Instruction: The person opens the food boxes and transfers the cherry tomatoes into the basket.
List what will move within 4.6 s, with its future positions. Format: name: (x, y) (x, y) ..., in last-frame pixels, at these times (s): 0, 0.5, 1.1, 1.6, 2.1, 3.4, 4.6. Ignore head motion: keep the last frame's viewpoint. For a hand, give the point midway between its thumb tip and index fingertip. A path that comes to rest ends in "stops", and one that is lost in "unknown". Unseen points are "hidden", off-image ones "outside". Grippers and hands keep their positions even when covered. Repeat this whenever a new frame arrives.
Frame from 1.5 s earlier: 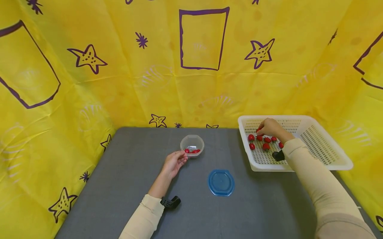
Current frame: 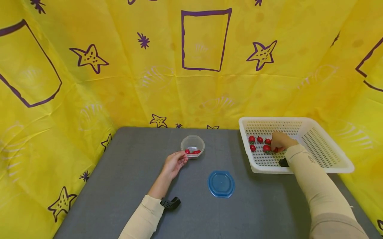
right hand: (274, 149) (274, 147) (263, 136) (254, 129) (240, 126) (196, 144) (193, 154)

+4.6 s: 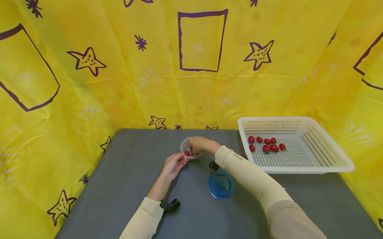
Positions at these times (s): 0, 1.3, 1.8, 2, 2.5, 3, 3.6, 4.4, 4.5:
red cherry tomato: hidden (195, 148) (200, 140) (204, 135) (214, 127) (228, 123) (246, 124) (258, 140) (258, 141)
right hand: (192, 155) (192, 150) (198, 142) (201, 138) (212, 129) (226, 124) (245, 126) (258, 141) (258, 143)

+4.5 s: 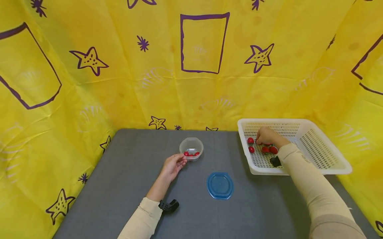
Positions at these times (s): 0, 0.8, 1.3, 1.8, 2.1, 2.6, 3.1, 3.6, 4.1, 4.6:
right hand: (257, 144) (258, 148) (257, 142) (249, 132) (241, 129) (224, 129) (208, 132) (195, 140) (186, 148) (183, 154)

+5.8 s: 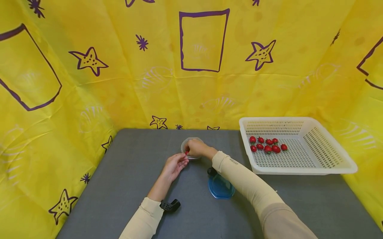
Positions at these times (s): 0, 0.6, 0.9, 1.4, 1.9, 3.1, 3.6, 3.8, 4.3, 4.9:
red cherry tomato: hidden (189, 148) (191, 142) (198, 135) (217, 128) (269, 131) (283, 143) (289, 147) (290, 153) (291, 152)
right hand: (184, 155) (185, 151) (188, 147) (195, 140) (214, 130) (268, 133) unknown

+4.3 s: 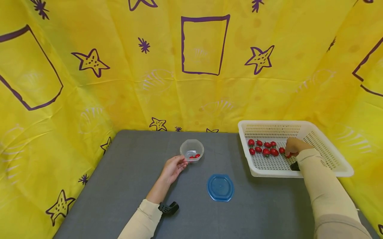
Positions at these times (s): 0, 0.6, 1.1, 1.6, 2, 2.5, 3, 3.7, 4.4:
red cherry tomato: (197, 156) (197, 156) (197, 156) (197, 156) (197, 156) (197, 156) (193, 155) (187, 154) (189, 145)
red cherry tomato: (192, 157) (192, 157) (192, 157) (192, 157) (192, 157) (192, 157) hidden hidden (196, 150)
right hand: (288, 156) (279, 146) (258, 129) (230, 126) (208, 133) (193, 146) (186, 156) (185, 158) (186, 148)

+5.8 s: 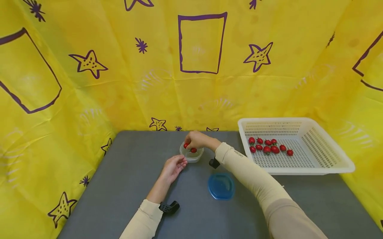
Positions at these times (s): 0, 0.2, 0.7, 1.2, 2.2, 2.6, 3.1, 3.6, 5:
red cherry tomato: (186, 145) (185, 150) (185, 151) (189, 143) (229, 122) (247, 124) (266, 133) (280, 151) (282, 153)
red cherry tomato: (193, 150) (192, 154) hidden hidden (191, 158) stops
right hand: (183, 148) (182, 153) (184, 155) (186, 148) (227, 125) (247, 127) (266, 137) (282, 150) (280, 149)

